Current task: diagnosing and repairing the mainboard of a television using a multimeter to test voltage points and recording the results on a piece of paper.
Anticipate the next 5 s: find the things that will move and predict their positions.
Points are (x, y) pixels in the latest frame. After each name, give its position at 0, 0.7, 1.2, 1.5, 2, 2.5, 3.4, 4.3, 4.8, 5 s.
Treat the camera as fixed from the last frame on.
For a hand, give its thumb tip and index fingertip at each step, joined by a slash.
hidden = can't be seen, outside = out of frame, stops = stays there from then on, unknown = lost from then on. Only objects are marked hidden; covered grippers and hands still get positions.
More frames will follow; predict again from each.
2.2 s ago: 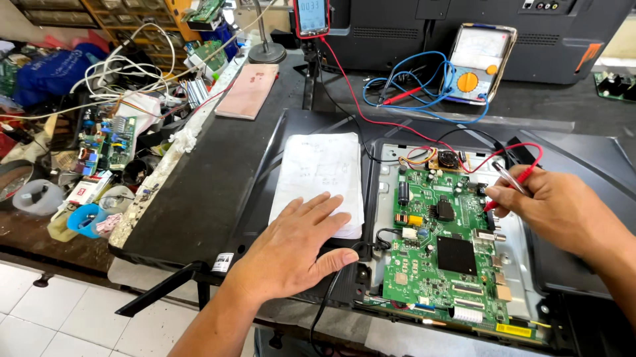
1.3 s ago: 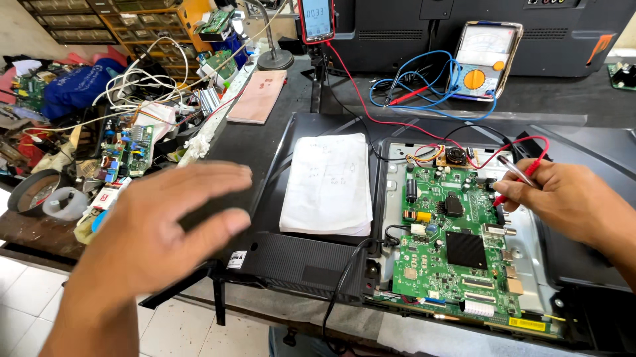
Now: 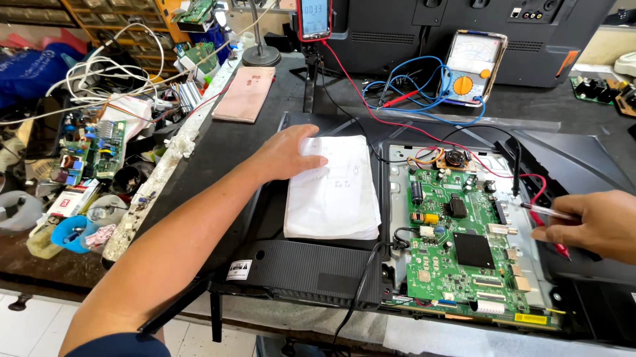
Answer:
stack of white note paper: (333, 187) (309, 176) (291, 177) (293, 182) (309, 192) (306, 191) stops
clear ballpoint pen with dark cap: (552, 212) (385, 144) (322, 125) (320, 141) (328, 147) stops
red multimeter test probe with long lead: (550, 234) hidden hidden hidden (539, 243) stops
left hand: (323, 161)/(315, 129) (271, 158)/(250, 118) (244, 157)/(227, 120) (281, 159)/(264, 124) (298, 161)/(284, 144) stops
right hand: (534, 235)/(570, 238) (372, 126)/(357, 151) (288, 134)/(294, 135) (292, 146)/(298, 149) (305, 157)/(308, 157) (306, 162)/(304, 160) (306, 160)/(305, 159) (305, 164)/(306, 164) stops

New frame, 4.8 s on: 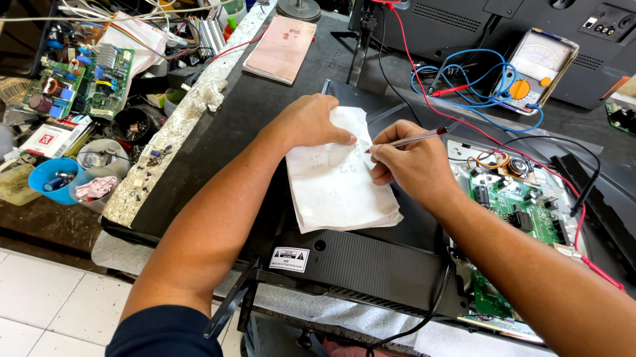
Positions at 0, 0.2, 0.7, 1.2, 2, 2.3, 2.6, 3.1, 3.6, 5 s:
stack of white note paper: (338, 172) (338, 172) (337, 172) (338, 172) (335, 176) (354, 176) (344, 176) (334, 163) (353, 155) (349, 164)
clear ballpoint pen with dark cap: (407, 141) (404, 139) (404, 141) (404, 140) outside outside (614, 266) outside outside outside
red multimeter test probe with long lead: (601, 273) (601, 273) (601, 273) (601, 273) (601, 273) (601, 276) (584, 268) (623, 297) (604, 294) (616, 316)
left hand: (351, 136)/(335, 122) (352, 140)/(335, 123) (350, 140)/(336, 122) (351, 140)/(335, 123) (342, 134)/(346, 116) (366, 132)/(365, 103) (347, 113)/(316, 118) (337, 111)/(337, 109) (354, 104)/(349, 96) (351, 122)/(348, 108)
right hand: (377, 151)/(372, 149) (375, 152)/(372, 150) (374, 152)/(371, 151) (377, 151)/(374, 151) outside outside (615, 286)/(634, 285) outside outside/(629, 292) (635, 319)/outside

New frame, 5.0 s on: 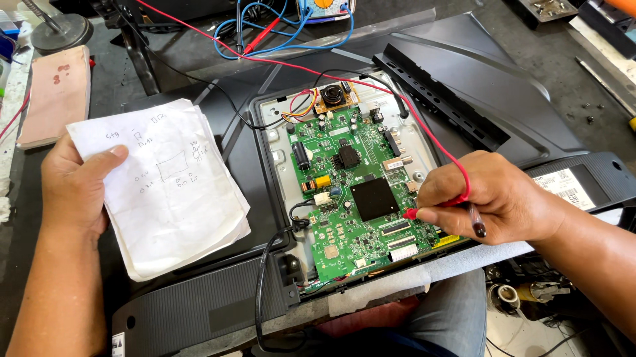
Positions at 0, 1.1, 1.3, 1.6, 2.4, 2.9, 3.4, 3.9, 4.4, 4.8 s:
stack of white note paper: (161, 188) (178, 184) (179, 183) (172, 184) (168, 188) (168, 188) (168, 187) (182, 186) stops
clear ballpoint pen with dark cap: (474, 216) hidden hidden (468, 244) (477, 243) (476, 240) (475, 239) (478, 237) (473, 228) (473, 228)
red multimeter test probe with long lead: (433, 207) (427, 220) (428, 220) (426, 221) (428, 220) (426, 219) (425, 218) stops
left hand: (122, 151)/(111, 138) (125, 149)/(119, 132) (126, 148)/(122, 131) (129, 153)/(117, 132) (128, 151)/(117, 138) (128, 152)/(118, 135) (127, 151)/(117, 134) (130, 150)/(124, 132) stops
right hand: (421, 217)/(425, 213) (421, 220)/(434, 234) (420, 226)/(434, 233) (432, 240)/(426, 228) (424, 235)/(425, 226) (422, 233)/(424, 226) (421, 233)/(425, 226) (425, 232)/(416, 221) (418, 226)/(418, 218) (418, 226)/(418, 218)

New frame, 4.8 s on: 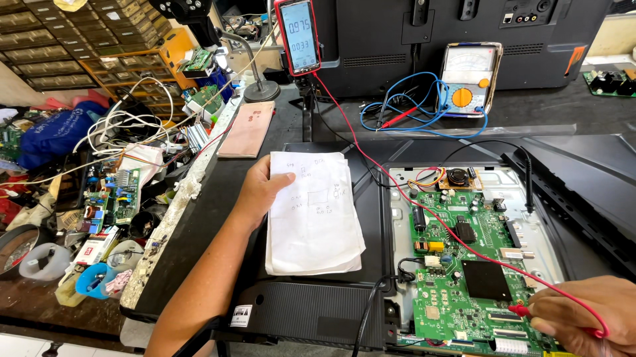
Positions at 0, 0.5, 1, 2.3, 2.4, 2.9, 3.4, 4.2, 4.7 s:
clear ballpoint pen with dark cap: (604, 348) (606, 349) (615, 349) outside outside (593, 346) (576, 332) (573, 337) (567, 331)
red multimeter test probe with long lead: (537, 315) (538, 315) (546, 315) (568, 323) (569, 324) (571, 324) (565, 316) (567, 319) (557, 316)
right hand: (534, 322)/(533, 315) (539, 320)/(533, 314) (556, 331)/(547, 321) (563, 334)/(564, 331) (565, 334)/(567, 332) (538, 332)/(533, 318) (536, 330)/(526, 312) (538, 332)/(527, 313) (551, 332)/(524, 310)

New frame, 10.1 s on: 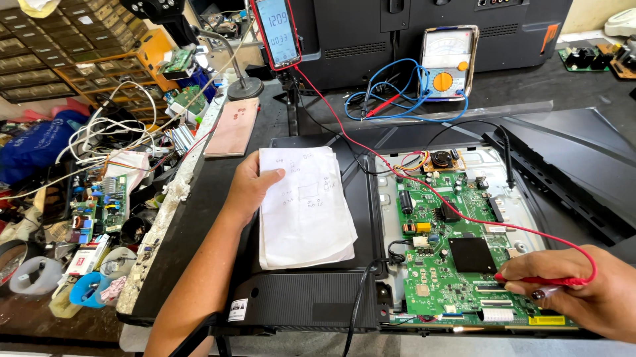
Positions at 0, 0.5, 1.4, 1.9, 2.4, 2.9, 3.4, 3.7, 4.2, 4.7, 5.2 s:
clear ballpoint pen with dark cap: (544, 292) (548, 299) (546, 275) (529, 270) (515, 271) (508, 272) (511, 275) (520, 274) stops
red multimeter test probe with long lead: (538, 280) (543, 285) (537, 268) (531, 260) (524, 261) (520, 261) (522, 265) (531, 263) stops
right hand: (527, 293)/(506, 278) (523, 294)/(510, 282) (506, 279)/(505, 278) (495, 270)/(502, 271) (489, 274)/(499, 275) (486, 277)/(500, 275) (490, 280)/(500, 277) (499, 281)/(517, 287) (498, 277)/(503, 276) stops

